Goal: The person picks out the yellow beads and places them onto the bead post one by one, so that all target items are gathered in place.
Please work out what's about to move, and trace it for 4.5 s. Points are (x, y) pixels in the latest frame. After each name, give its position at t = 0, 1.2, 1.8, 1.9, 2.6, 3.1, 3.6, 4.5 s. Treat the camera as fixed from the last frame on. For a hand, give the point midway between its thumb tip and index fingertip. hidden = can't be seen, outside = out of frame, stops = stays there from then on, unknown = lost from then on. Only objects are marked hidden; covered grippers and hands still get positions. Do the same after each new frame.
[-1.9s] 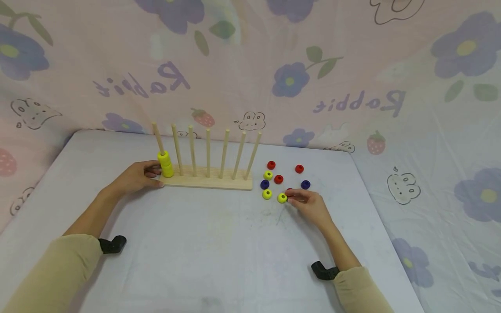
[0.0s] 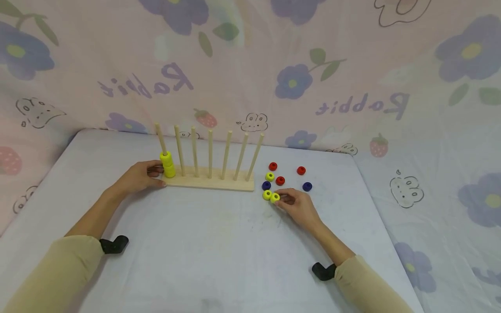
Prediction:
yellow bead: (275, 197) (275, 164) (275, 144) (274, 142) (261, 126) (247, 122) (229, 120) (201, 116)
right hand: (277, 200) (277, 166) (277, 146) (276, 143) (262, 127) (248, 123) (230, 122) (200, 116)

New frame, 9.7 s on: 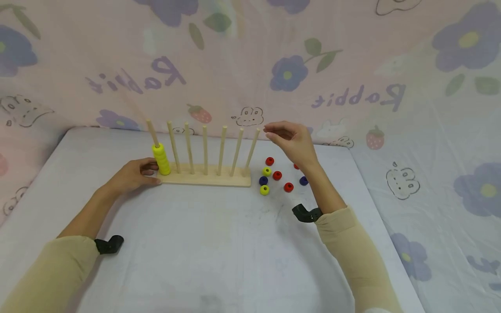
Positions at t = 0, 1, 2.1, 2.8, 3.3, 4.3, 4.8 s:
yellow bead: (265, 190) (265, 190) (261, 192) (262, 189) (263, 181) (267, 145) (266, 125)
right hand: (269, 131) (277, 177) (264, 193) (264, 192) (265, 183) (270, 146) (268, 125)

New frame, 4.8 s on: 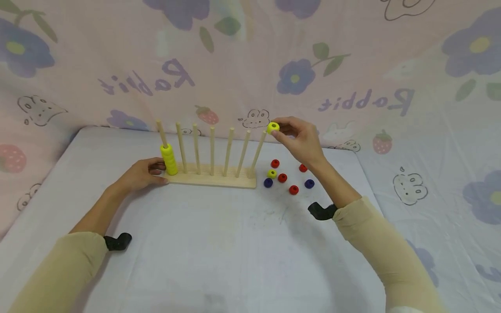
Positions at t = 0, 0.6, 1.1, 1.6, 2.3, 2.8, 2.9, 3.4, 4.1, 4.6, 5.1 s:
yellow bead: (273, 128) (255, 117) (235, 112) (215, 111) (184, 110) (166, 112) (163, 113) (156, 116) (158, 123) (164, 144) (164, 144)
right hand: (274, 128) (257, 117) (235, 113) (215, 111) (183, 111) (166, 112) (163, 112) (156, 116) (158, 124) (162, 115) (176, 102)

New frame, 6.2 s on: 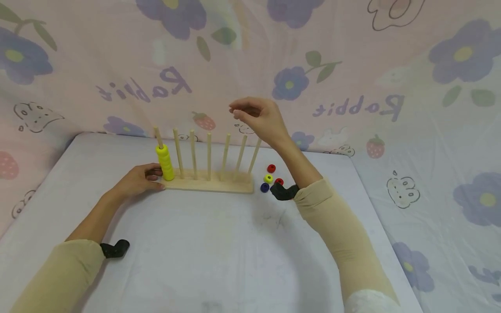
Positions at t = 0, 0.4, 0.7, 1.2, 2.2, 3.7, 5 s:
yellow bead: (268, 179) (268, 179) (268, 179) (268, 179) (268, 179) (271, 175) (276, 149)
right hand: (233, 109) (257, 118) (267, 128) (276, 147) (276, 172) (274, 174) (278, 148)

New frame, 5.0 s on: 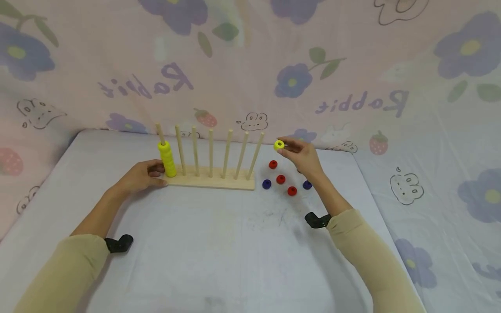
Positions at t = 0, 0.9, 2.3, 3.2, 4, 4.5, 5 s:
yellow bead: (279, 145) (269, 123) (203, 112) (164, 113) (156, 120) (158, 124) (162, 139)
right hand: (281, 145) (270, 124) (203, 112) (164, 114) (157, 121) stops

